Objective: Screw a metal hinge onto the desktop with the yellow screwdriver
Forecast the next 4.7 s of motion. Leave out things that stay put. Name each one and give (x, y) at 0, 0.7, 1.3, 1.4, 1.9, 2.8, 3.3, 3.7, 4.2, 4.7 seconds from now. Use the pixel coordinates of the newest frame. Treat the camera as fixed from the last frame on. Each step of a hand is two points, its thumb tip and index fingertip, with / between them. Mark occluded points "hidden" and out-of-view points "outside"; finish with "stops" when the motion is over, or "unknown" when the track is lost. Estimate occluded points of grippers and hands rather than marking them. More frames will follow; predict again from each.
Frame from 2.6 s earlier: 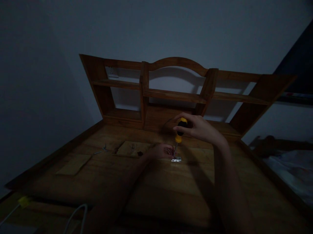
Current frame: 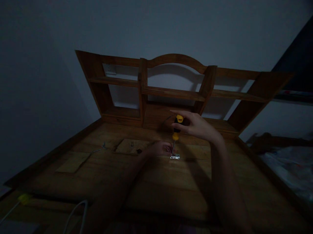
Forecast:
right hand: (174, 125)/(171, 112) (176, 126)/(172, 113) (174, 126)/(171, 117) (173, 125)/(170, 117) (172, 126)/(169, 117) (176, 128)/(170, 117) (177, 128)/(170, 113) (174, 129)/(171, 117) (173, 130)/(171, 121) (174, 129)/(172, 122)

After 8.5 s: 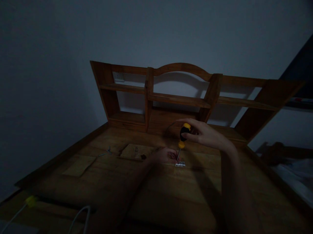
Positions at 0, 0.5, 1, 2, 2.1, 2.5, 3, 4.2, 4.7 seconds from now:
right hand: (182, 135)/(178, 123) (183, 134)/(180, 124) (182, 134)/(179, 125) (181, 133)/(182, 128) (181, 132)/(182, 127) (183, 133)/(179, 123) (185, 134)/(178, 123) (186, 133)/(179, 120) (183, 131)/(183, 121)

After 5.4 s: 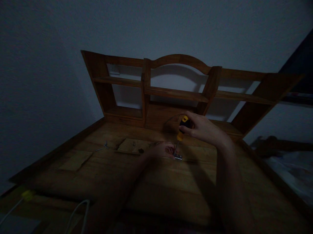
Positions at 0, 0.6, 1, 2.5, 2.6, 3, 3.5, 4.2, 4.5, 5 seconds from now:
right hand: (180, 127)/(180, 120) (180, 130)/(175, 118) (180, 130)/(176, 118) (183, 129)/(175, 115) (183, 128)/(175, 116) (182, 128)/(176, 118) (181, 127)/(177, 115) (179, 126)/(175, 116) (178, 127)/(175, 116) (178, 127)/(179, 121)

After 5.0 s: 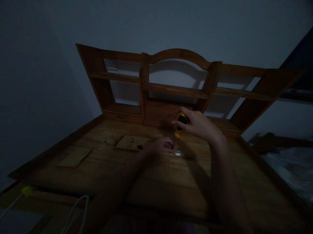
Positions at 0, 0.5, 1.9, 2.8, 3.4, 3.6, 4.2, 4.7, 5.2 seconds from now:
left hand: (176, 155)/(172, 149) (176, 155)/(174, 152) (176, 155)/(174, 151) (177, 159)/(176, 152) stops
right hand: (176, 122)/(177, 117) (178, 125)/(177, 117) (177, 124)/(182, 119) (181, 124)/(178, 114) (179, 123)/(183, 119) (177, 122)/(186, 120) (178, 124)/(186, 122) (181, 126)/(179, 117) (178, 126)/(183, 121)

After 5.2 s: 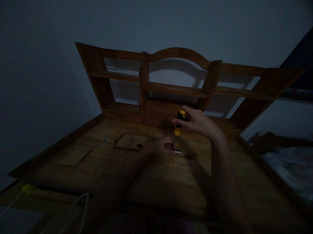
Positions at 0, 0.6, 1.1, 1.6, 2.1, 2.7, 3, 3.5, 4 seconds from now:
right hand: (175, 122)/(180, 117) (175, 121)/(182, 117) (177, 122)/(176, 114) (181, 121)/(175, 108) (176, 120)/(181, 117) (179, 120)/(176, 111) (177, 119)/(184, 118) (180, 122)/(176, 110) (176, 121)/(182, 117)

